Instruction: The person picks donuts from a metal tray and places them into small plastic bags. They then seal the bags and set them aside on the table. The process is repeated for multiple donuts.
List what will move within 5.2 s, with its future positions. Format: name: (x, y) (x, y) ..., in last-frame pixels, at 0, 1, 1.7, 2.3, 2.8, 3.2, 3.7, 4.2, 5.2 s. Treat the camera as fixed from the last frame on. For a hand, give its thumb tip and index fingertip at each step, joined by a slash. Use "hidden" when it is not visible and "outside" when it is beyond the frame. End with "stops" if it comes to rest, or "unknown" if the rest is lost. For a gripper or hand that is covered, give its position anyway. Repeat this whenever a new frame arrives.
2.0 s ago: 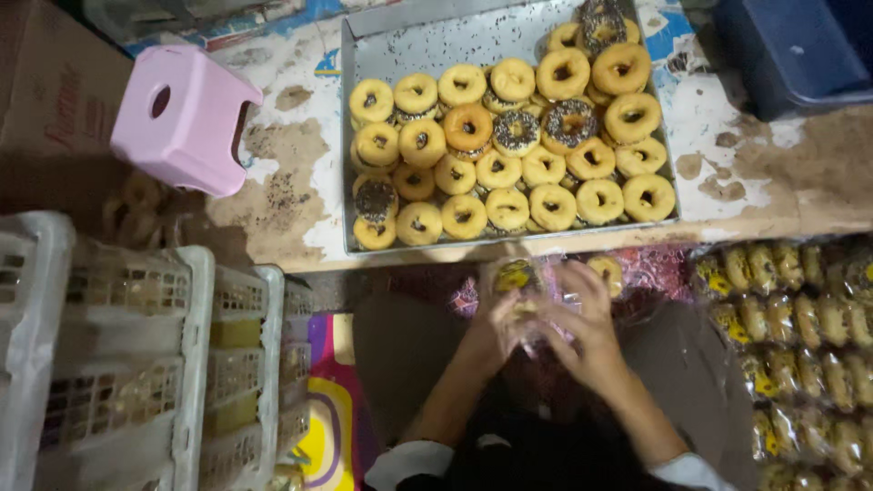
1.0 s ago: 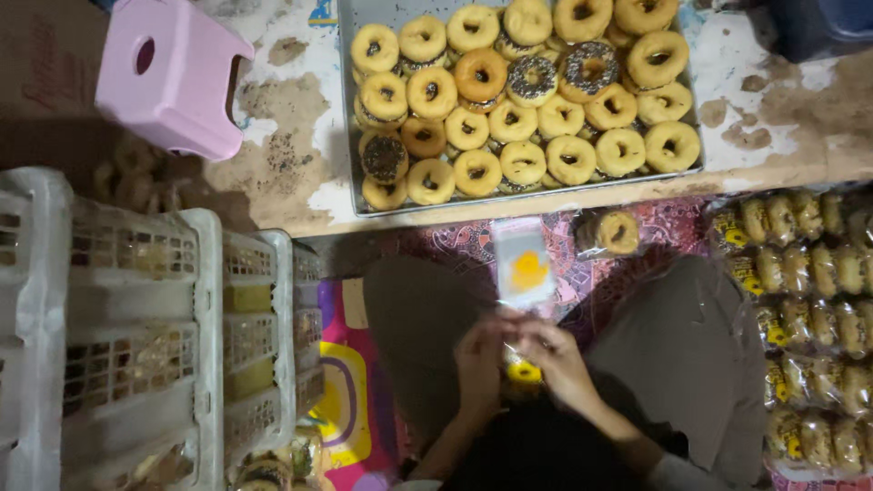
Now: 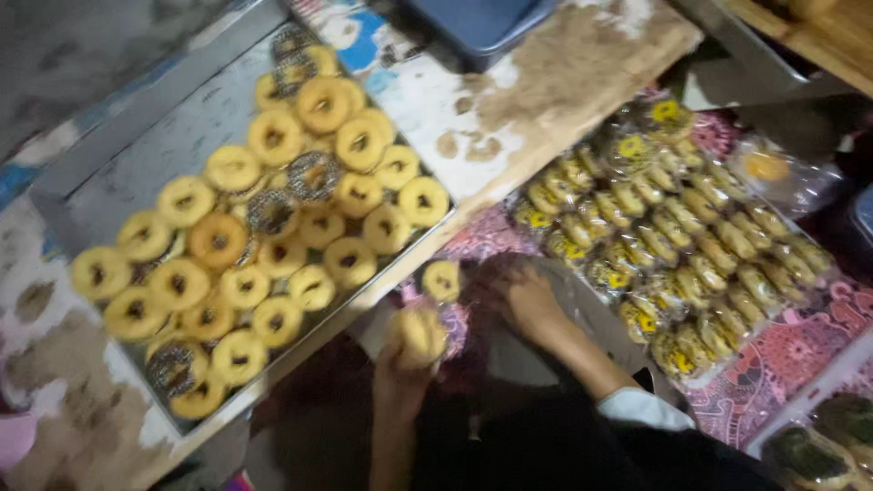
bagged donut: (441, 281) (440, 295) (538, 293) (681, 221) (668, 202) stops
bagged sprinkled donut: (417, 334) (679, 166) (669, 174) (661, 180) (661, 180) hidden hidden hidden hidden
golden donut: (364, 139) (364, 139) (364, 139) (364, 139) (364, 139) (364, 139) (364, 139) (348, 131) (363, 413)
clear plastic bag with yellow logo: hidden hidden hidden hidden hidden hidden (387, 350) (308, 377) (350, 411)
left hand: (410, 343)/(420, 323) (444, 293)/(417, 294) (513, 290)/(523, 284) (642, 199)/(604, 157) (604, 223)/(585, 176) (397, 305)/(385, 309) (390, 349)/(346, 332) (289, 373)/(309, 349) (375, 409)/(370, 376)
right hand: (497, 298)/(487, 281) (690, 175)/(715, 129) (664, 229)/(707, 146) (673, 238)/(676, 231) (684, 233)/(694, 228) (522, 253)/(516, 234) (369, 330)/(364, 329) (374, 166)/(349, 146) (390, 394)/(379, 389)

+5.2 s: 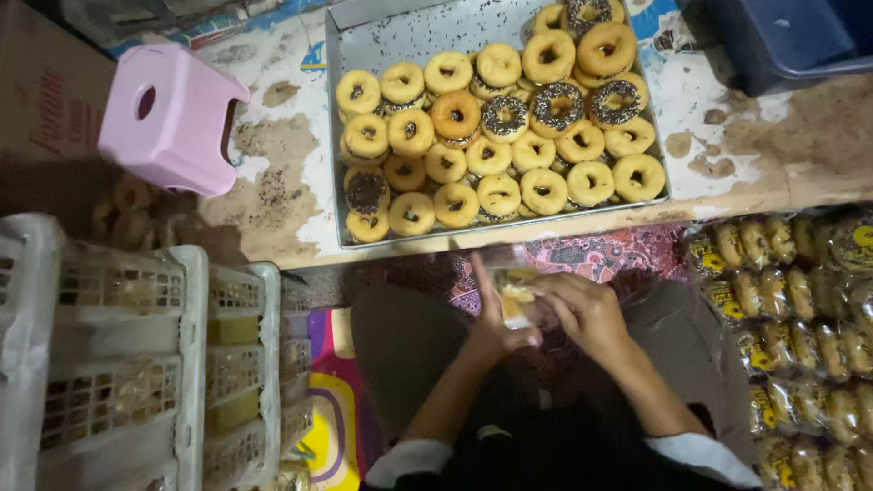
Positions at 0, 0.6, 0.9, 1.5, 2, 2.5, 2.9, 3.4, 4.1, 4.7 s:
golden donut: (516, 296) (515, 399) (500, 393) (483, 317) (589, 264) stops
chocolate sprinkled donut: (615, 102) (615, 102) (615, 102) (615, 102) (615, 102) (615, 102) (615, 102) (572, 269) (537, 315) (524, 372)
clear plastic bag with yellow logo: (511, 286) (518, 396) (502, 395) (484, 318) (589, 264) stops
clear plastic bag with yellow logo: hidden hidden hidden hidden hidden (512, 292) (450, 273) (496, 234) (521, 298) (524, 373)
left hand: (525, 300)/(525, 277) (511, 397)/(524, 387) (475, 344)/(493, 338) (460, 352)/(452, 338) (513, 307)/(491, 253) (509, 293)/(490, 254) (449, 255)/(474, 247) (475, 223)/(506, 215) (530, 302)/(537, 284) (525, 381)/(534, 372)
right hand: (541, 296)/(536, 287) (549, 364)/(548, 345) (490, 369)/(485, 368) (497, 314)/(495, 298) (497, 273)/(495, 265) (494, 274)/(506, 269) (567, 255)/(566, 204) (576, 276)/(642, 196) (555, 298)/(546, 294) (582, 332)/(585, 316)

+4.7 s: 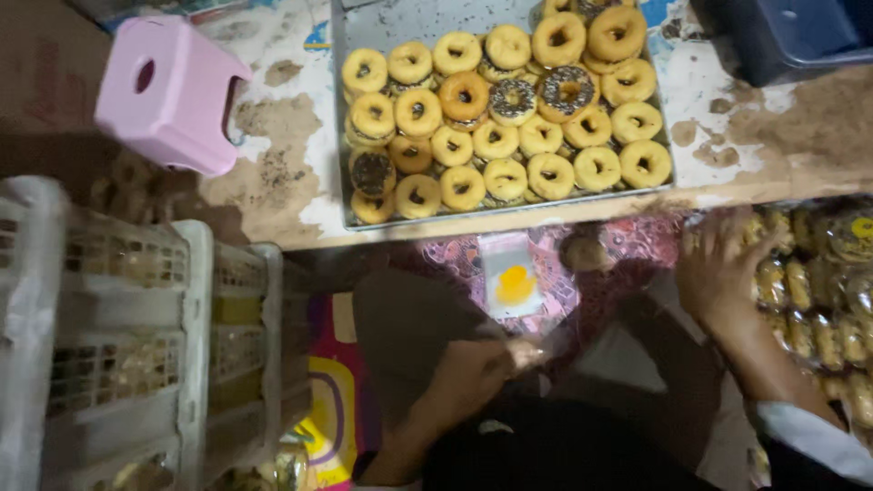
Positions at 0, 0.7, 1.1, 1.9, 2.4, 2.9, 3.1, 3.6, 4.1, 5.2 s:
chocolate sprinkled donut: (522, 355) (406, 337) (563, 252) (590, 247) stops
large sprinkled donut: (566, 90) (566, 90) (566, 90) (566, 90) (582, 136) (561, 275) (551, 285) (498, 275) (543, 375) (485, 327)
clear plastic bag with yellow logo: (522, 355) (406, 337) (563, 252) (590, 247) stops
clear plastic bag with yellow logo: hidden hidden hidden (488, 261) (467, 209) (505, 246) (512, 251) (497, 270) (542, 371) (485, 327)
left hand: (525, 361)/(533, 353) (390, 366)/(388, 362) (494, 318)/(484, 289) (468, 266)/(472, 259) (443, 208)/(466, 203) (519, 248)/(529, 234) (522, 247)/(539, 235) (488, 266)/(514, 258) (531, 340)/(536, 336) (472, 355)/(469, 343)
right hand: (580, 313)/(583, 298) (435, 334)/(435, 333) (567, 256)/(564, 243) (501, 282)/(493, 261) (556, 160)/(650, 73) (564, 288)/(645, 222) (548, 302)/(617, 245) (539, 307)/(558, 264) (550, 327)/(546, 313) (499, 332)/(499, 317)

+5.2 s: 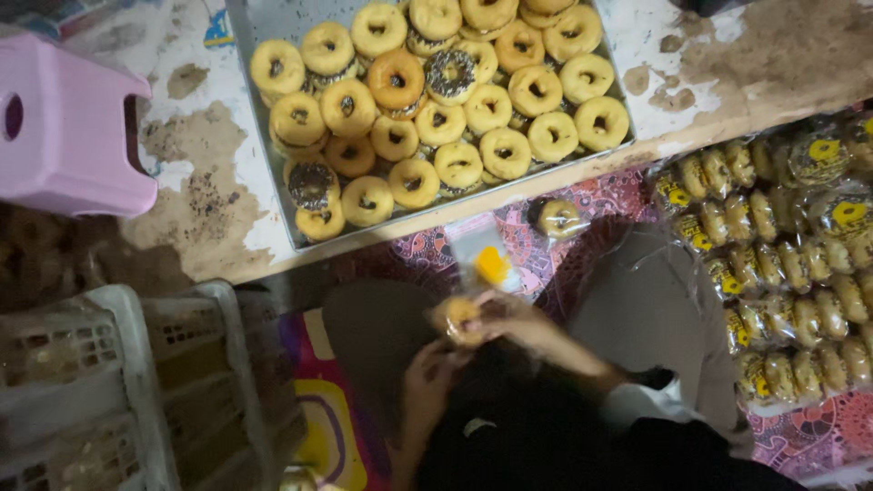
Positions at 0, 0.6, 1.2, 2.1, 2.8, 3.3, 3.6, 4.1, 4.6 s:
large sprinkled donut: (462, 321) (566, 214) (566, 214) (566, 214) (566, 214) (566, 214) (566, 214) (558, 260) hidden
small sprinkled donut: (450, 75) (450, 75) (450, 75) (455, 253) (515, 390) (411, 343) (463, 320) (550, 257) outside
clear plastic bag with yellow logo: (462, 321) (566, 214) (566, 214) (566, 214) (566, 214) (566, 214) (566, 214) hidden hidden
clear plastic bag with yellow logo: hidden hidden (382, 258) (448, 256) (515, 386) (410, 342) (463, 320) (550, 257) outside
left hand: (453, 356)/(449, 342) (485, 272)/(459, 232) (368, 258)/(386, 236) (461, 250)/(477, 241) (503, 363)/(519, 359) (393, 364)/(396, 357) (452, 347)/(445, 337) (540, 262)/(562, 258) (548, 223)/(521, 215)
right hand: (478, 327)/(476, 310) (461, 245)/(459, 237) (449, 246)/(445, 239) (499, 296)/(526, 238) (585, 313)/(558, 287) (432, 322)/(423, 321) (484, 317)/(480, 304) (621, 264)/(611, 227) outside

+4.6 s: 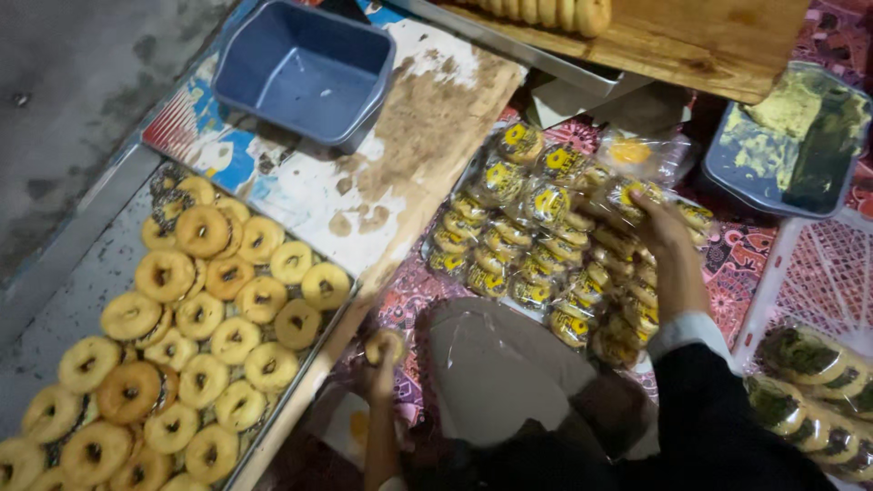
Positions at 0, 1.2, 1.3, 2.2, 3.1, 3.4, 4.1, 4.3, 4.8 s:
small sprinkled donut: (634, 199) (616, 177) hidden hidden hidden hidden hidden hidden hidden
clear plastic bag with yellow logo: hidden hidden hidden (345, 459) outside outside outside outside outside
left hand: (390, 340)/(367, 348) (347, 455)/(344, 437) (339, 439)/(332, 425) (342, 468)/(278, 477) outside outside outside outside outside
right hand: (631, 194)/(627, 193) (639, 200)/(639, 193) (559, 240)/(555, 229) (328, 459)/(327, 450) outside outside outside outside outside

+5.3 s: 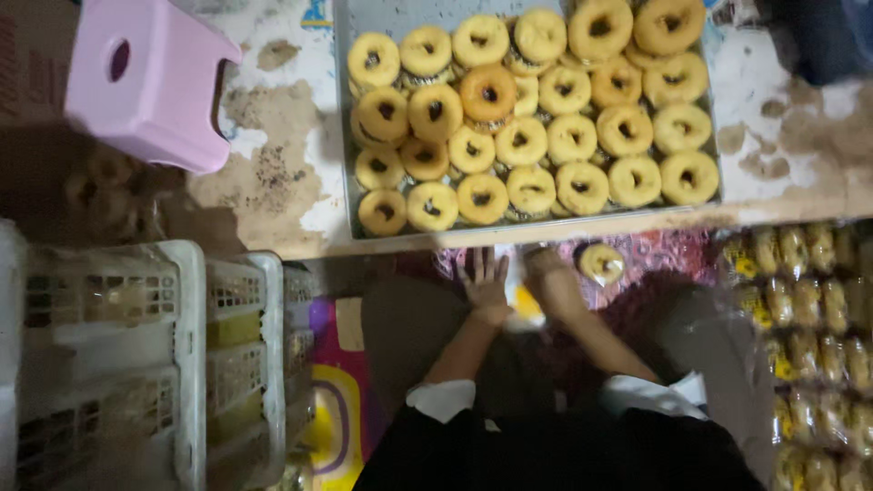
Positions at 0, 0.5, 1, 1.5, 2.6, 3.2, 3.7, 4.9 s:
orange-brown donut: (488, 94) (488, 94) (499, 78) (551, 289) (554, 344) (547, 407) (506, 417) (591, 251)
clear plastic bag with yellow logo: hidden (472, 254) (422, 220) (457, 231) (545, 347) (545, 408) (511, 417) (593, 252)
left hand: (516, 299)/(501, 256) (479, 276)/(464, 247) (404, 233)/(426, 210) (437, 230)/(473, 210) (527, 323)/(542, 315) (532, 386)/(546, 380) (505, 408)/(517, 405) (518, 320)/(508, 286)
right hand: (545, 273)/(542, 265) (499, 284)/(485, 267) (512, 97)/(496, 76) (579, 257)/(552, 255) (565, 324)/(559, 311) (576, 392)/(563, 369) (602, 360)/(606, 343) (592, 257)/(601, 247)

